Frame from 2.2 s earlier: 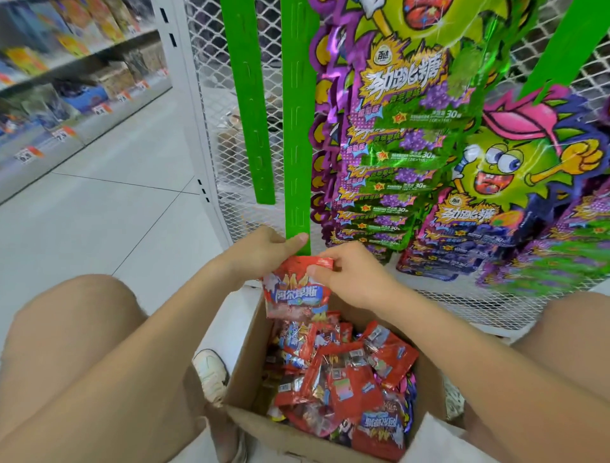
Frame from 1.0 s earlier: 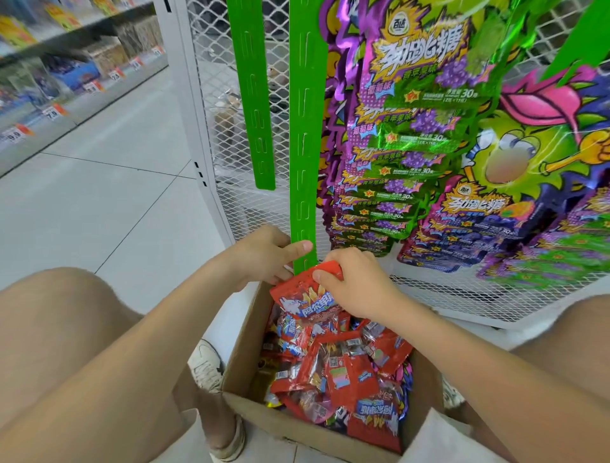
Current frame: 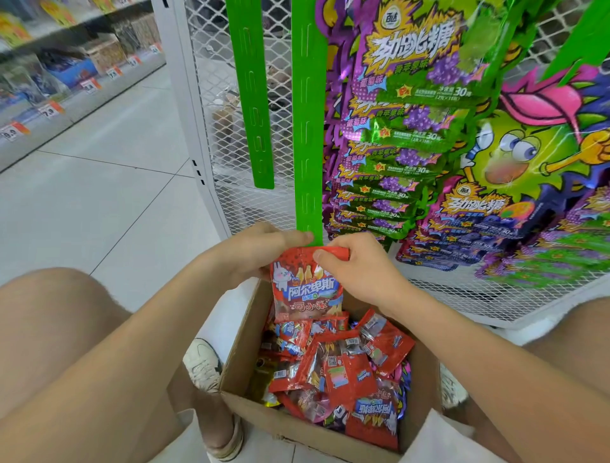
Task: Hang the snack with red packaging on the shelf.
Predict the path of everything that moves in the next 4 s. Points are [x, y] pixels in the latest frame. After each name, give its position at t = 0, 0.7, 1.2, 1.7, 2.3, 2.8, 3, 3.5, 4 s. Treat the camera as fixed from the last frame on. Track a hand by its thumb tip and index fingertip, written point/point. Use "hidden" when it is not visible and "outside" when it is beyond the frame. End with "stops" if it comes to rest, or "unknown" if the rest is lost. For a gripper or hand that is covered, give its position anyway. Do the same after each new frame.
red candy packet: [307, 284] [315, 294] [308, 297] [307, 293] [302, 241] [290, 234] stops
red candy packet: [348, 370] [348, 370] [348, 370] [348, 370] [348, 370] [348, 370] [341, 382] [327, 296] [330, 251]
green plastic hanging strip: [309, 124] [312, 137] [313, 138] [314, 139] [305, 147] stops
left hand: [315, 237]/[307, 254] [312, 257]/[304, 268] [310, 260]/[295, 273] [299, 275]/[281, 278] [296, 253]/[291, 212] [300, 303]/[307, 299] [299, 328]/[307, 324] [323, 288]/[330, 265] [298, 224]/[290, 194]
right hand: [318, 249]/[329, 270] [314, 260]/[337, 277] [314, 269]/[325, 275] [314, 273]/[325, 283] [357, 341]/[361, 332] [362, 374]/[346, 333] [347, 372]/[343, 355] [338, 285]/[337, 284] [332, 232]/[342, 240]

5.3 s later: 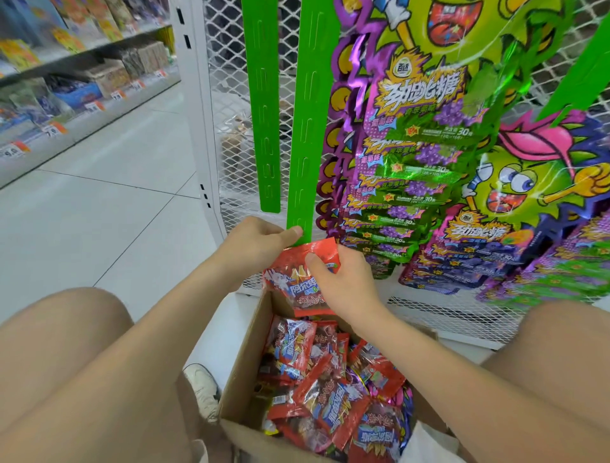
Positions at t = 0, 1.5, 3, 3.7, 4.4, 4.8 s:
red candy packet: [310, 277] [305, 291] [305, 271] [314, 289] [315, 264] [312, 246]
green plastic hanging strip: [310, 124] [317, 141] [323, 131] stops
left hand: [306, 224]/[290, 252] [298, 270]/[297, 265] [305, 261]/[287, 269] [302, 270]/[300, 271] [290, 268]/[284, 231] [312, 365]/[311, 358]
right hand: [312, 252]/[325, 273] [315, 262]/[317, 260] [326, 262]/[335, 274] [314, 269]/[314, 272] [328, 299]/[340, 308] [357, 371]/[356, 369]

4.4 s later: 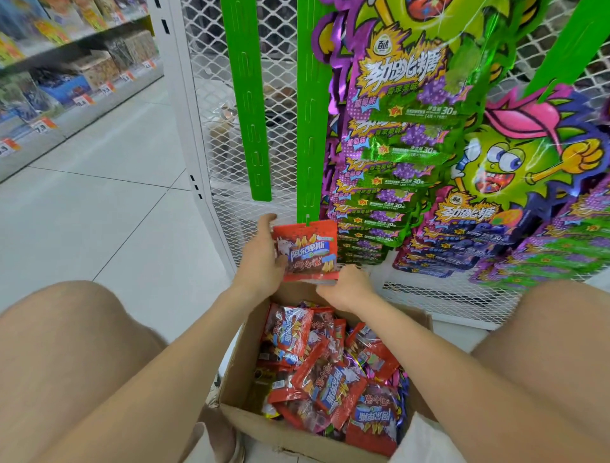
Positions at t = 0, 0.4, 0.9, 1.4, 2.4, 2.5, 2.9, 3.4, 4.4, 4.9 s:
red candy packet: [307, 251] [304, 233] stops
red candy packet: [330, 384] [330, 384] [332, 362] [319, 279] [307, 241] [303, 238] [287, 245] [300, 246] [293, 253] [292, 247]
green plastic hanging strip: [312, 113] [312, 113] [312, 113] [312, 113] [299, 58] [297, 55] [297, 66] [296, 76] [299, 87] [299, 88]
left hand: [284, 256]/[276, 220] [309, 350]/[308, 344] [308, 351]/[320, 331] [308, 286]/[298, 278] [302, 184]/[285, 214] [297, 186]/[292, 214] [295, 191]/[290, 218] [293, 187]/[280, 223] [279, 228]/[285, 230] [282, 249]/[274, 229]
right hand: [322, 285]/[334, 294] [353, 355]/[352, 353] [337, 356]/[330, 348] [321, 272]/[345, 274] [313, 206]/[305, 205] [306, 204]/[302, 197] [300, 203]/[316, 203] [303, 211]/[310, 207] [302, 217]/[312, 230] [301, 239]/[314, 212]

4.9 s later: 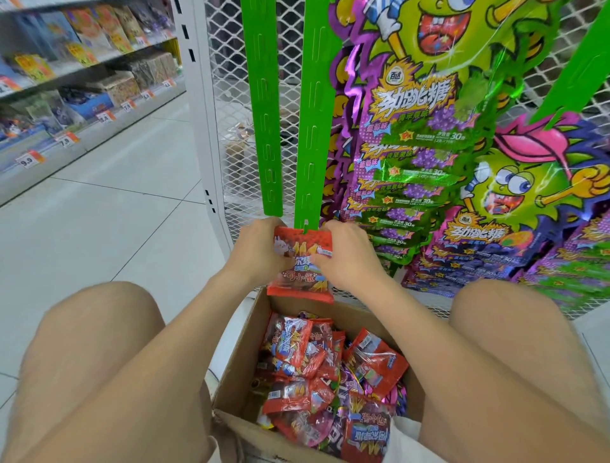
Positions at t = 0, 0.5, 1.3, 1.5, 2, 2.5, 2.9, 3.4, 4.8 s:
red candy packet: [302, 263] [314, 241] [300, 225] [289, 221] [300, 224] [293, 278] stops
red candy packet: [366, 429] [366, 429] [366, 429] [366, 429] [366, 429] [366, 429] [368, 428] [345, 341] [344, 249]
green plastic hanging strip: [315, 115] [315, 115] [315, 115] [315, 115] [315, 115] [315, 115] [315, 115] [315, 115] [315, 99]
left hand: [292, 264]/[285, 244] [280, 269]/[273, 237] [282, 248]/[277, 237] [284, 254]/[273, 237] [299, 255]/[268, 232] [307, 354]/[305, 346] [307, 397]/[310, 386] [327, 358]/[323, 348] [312, 197]/[303, 210]
right hand: [311, 255]/[324, 229] [322, 267]/[336, 259] [311, 276]/[326, 260] [302, 260]/[312, 254] [320, 282]/[323, 283] [361, 364]/[372, 365] [376, 437]/[372, 388] [342, 352]/[348, 334] [328, 232]/[335, 247]

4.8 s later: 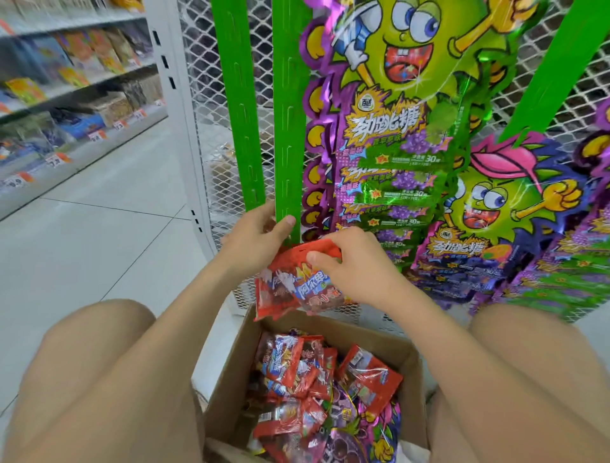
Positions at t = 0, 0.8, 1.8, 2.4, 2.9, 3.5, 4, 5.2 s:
red candy packet: [310, 277] [292, 259] [289, 263] [282, 273] [284, 270] [283, 280] [282, 286] [283, 290]
green plastic hanging strip: [289, 124] [286, 106] [289, 107] [285, 112] [289, 110] [289, 117] [287, 123] [290, 131]
left hand: [294, 216]/[285, 229] [284, 205]/[287, 240] [280, 216]/[288, 241] [274, 211]/[284, 237] [288, 215]/[293, 239] [288, 210]/[285, 244] [287, 260]/[278, 243] [286, 248]/[273, 250]
right hand: [310, 251]/[318, 266] [300, 218]/[301, 239] [301, 231]/[297, 240] [298, 243]/[297, 259] [302, 232]/[307, 258] [303, 241]/[307, 265] [299, 244]/[301, 257] [298, 248]/[307, 270]

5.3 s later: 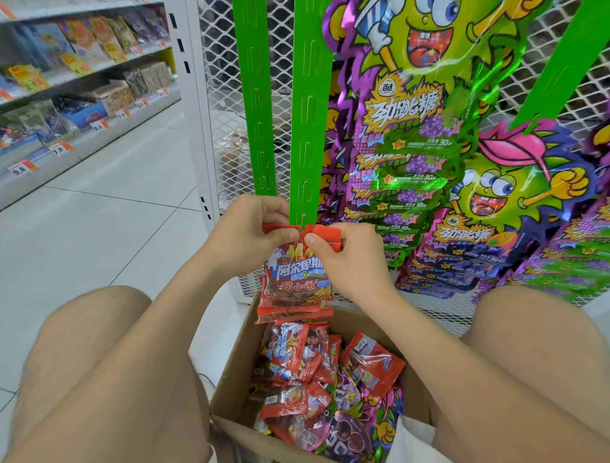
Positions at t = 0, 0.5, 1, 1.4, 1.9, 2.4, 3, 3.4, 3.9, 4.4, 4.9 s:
red candy packet: [299, 269] [302, 265] [311, 255] [310, 259] [308, 264] [303, 270] [307, 265] [308, 251] [309, 240] [304, 220] [304, 220]
green plastic hanging strip: [310, 115] [315, 113] [323, 116] stops
left hand: [298, 232]/[285, 232] [301, 233]/[304, 223] [311, 258]/[307, 240] [309, 267]/[309, 249] [311, 276]/[310, 250] [303, 232]/[305, 233] [311, 267]/[309, 248] [309, 261]/[301, 242] [304, 258]/[282, 238] [304, 373]/[299, 374] [287, 404]/[297, 386]
right hand: [310, 233]/[317, 253] [319, 232]/[322, 242] [323, 253]/[332, 247] [324, 260]/[337, 249] [327, 234]/[344, 227] [320, 233]/[318, 238] [321, 244]/[328, 237] [313, 299]/[327, 267] [324, 315]/[333, 283] [338, 399]/[345, 396] [320, 398]/[326, 395]

